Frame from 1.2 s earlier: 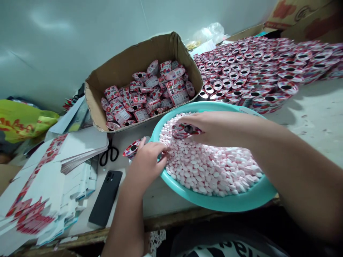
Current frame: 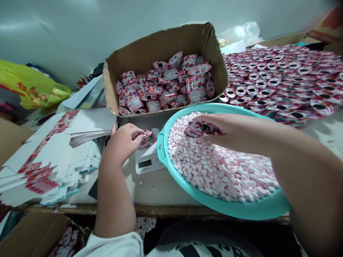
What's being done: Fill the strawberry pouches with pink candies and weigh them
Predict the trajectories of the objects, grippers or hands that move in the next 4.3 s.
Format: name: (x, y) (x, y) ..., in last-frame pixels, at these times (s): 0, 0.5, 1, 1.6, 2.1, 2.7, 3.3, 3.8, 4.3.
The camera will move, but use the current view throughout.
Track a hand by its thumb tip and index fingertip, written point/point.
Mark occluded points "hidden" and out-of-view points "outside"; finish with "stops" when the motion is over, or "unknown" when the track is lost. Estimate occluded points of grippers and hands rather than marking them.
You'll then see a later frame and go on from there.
strawberry pouch: (146, 138) (146, 138) (146, 138) (146, 138) (146, 138) (155, 122) (158, 129) (139, 137) (141, 137)
left hand: (143, 134)/(145, 135) (134, 172)/(128, 175) (135, 178)/(135, 182) (115, 142)/(108, 135) (134, 143)/(125, 133) (153, 129)/(153, 119) (153, 136)/(154, 127) (140, 141)/(133, 135) (119, 136)/(120, 136)

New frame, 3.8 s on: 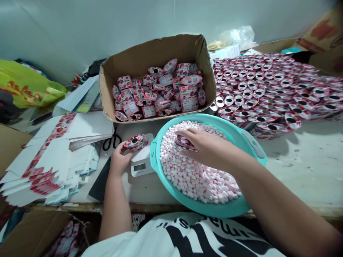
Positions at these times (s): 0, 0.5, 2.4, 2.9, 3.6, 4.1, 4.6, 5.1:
strawberry pouch: (185, 142) (185, 142) outside outside (176, 154) (131, 144) (138, 144) (122, 139)
strawberry pouch: hidden hidden hidden hidden hidden (125, 94) (100, 149) (102, 160)
left hand: (135, 148)/(129, 141) (116, 143)/(117, 142) (264, 127)/(260, 118) (199, 92)/(193, 88) (166, 109)/(162, 105) (124, 104)/(121, 107) (93, 157)/(86, 167) (105, 161)/(96, 160)
right hand: (182, 149)/(176, 135) (184, 151)/(174, 135) outside outside (178, 160)/(170, 149) (133, 150)/(128, 142) (140, 144)/(135, 135) (128, 144)/(120, 139)

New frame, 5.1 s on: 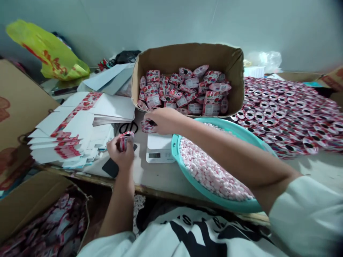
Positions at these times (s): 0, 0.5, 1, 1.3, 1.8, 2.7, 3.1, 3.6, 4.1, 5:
strawberry pouch: (150, 126) (157, 128) (158, 135) (161, 134) stops
strawberry pouch: (126, 140) (132, 139) (134, 136) (128, 131) (222, 127) (215, 144) (209, 144) (210, 138) (207, 136) (206, 140)
handful of pink candies: hidden hidden hidden hidden hidden (244, 137) (226, 137) hidden hidden hidden
left hand: (129, 142)/(120, 139) (134, 139)/(127, 141) (135, 139)/(129, 144) (125, 136)/(121, 146) (215, 137)/(213, 114) (218, 151)/(224, 138) (216, 149)/(221, 142) (215, 144)/(218, 132) (213, 142)/(210, 130) (215, 145)/(216, 135)
right hand: (155, 131)/(148, 125) (162, 130)/(153, 121) (161, 138)/(154, 130) (190, 136)/(182, 121) (227, 184)/(212, 154) (241, 149)/(232, 141) (230, 145)/(220, 140) (244, 149)/(233, 127) (228, 185)/(216, 157) (217, 142)/(214, 135)

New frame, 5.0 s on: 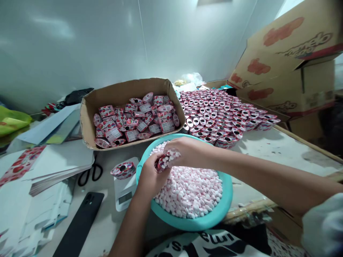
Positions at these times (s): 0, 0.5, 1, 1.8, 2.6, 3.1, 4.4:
strawberry pouch: (162, 163) (162, 161) (163, 162) (165, 161) (165, 164) (169, 159) (167, 163)
handful of pink candies: (171, 156) (164, 163) (165, 164) (165, 163) (166, 165) hidden hidden
right hand: (169, 163)/(165, 157) (191, 187)/(177, 157) (193, 189)/(184, 171) (174, 162)/(169, 152) (176, 168)/(169, 162) (184, 155)/(188, 164) (180, 168)/(174, 165)

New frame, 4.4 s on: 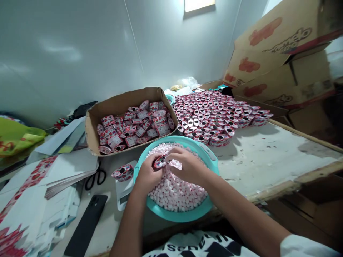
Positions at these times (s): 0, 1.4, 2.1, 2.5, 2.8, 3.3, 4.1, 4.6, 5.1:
left hand: (164, 167)/(165, 156) (165, 168)/(165, 156) (164, 168)/(165, 156) (164, 168)/(166, 156) (164, 169)/(166, 157) (163, 168)/(165, 155) (163, 169)/(165, 156) (160, 169)/(161, 152) (108, 168)/(106, 161)
right hand: (170, 166)/(164, 164) (169, 171)/(162, 168) (170, 171)/(159, 164) (167, 169)/(163, 167) (169, 158)/(174, 169) (172, 165)/(162, 155) (173, 150)/(179, 160) (173, 164)/(161, 155) (165, 168)/(161, 154)

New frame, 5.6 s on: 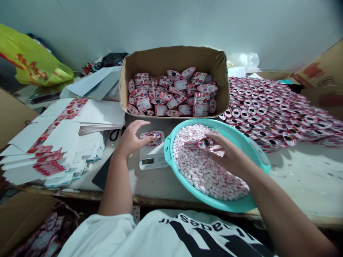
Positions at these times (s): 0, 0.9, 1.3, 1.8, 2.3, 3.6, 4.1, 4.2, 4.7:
strawberry pouch: (200, 144) (206, 146) (206, 146) (206, 146) (207, 146) (209, 147) (206, 147) stops
left hand: (156, 139)/(153, 127) (199, 169)/(200, 173) (192, 163)/(200, 163) (156, 132)/(153, 130) (157, 133)/(153, 131) (208, 183)/(207, 183) (206, 180)/(204, 184) (207, 180)/(203, 183) (157, 137)/(157, 138)
right hand: (204, 151)/(202, 136) (209, 152)/(210, 143) (210, 153)/(210, 143) (211, 153)/(210, 141) (210, 153)/(210, 143) stops

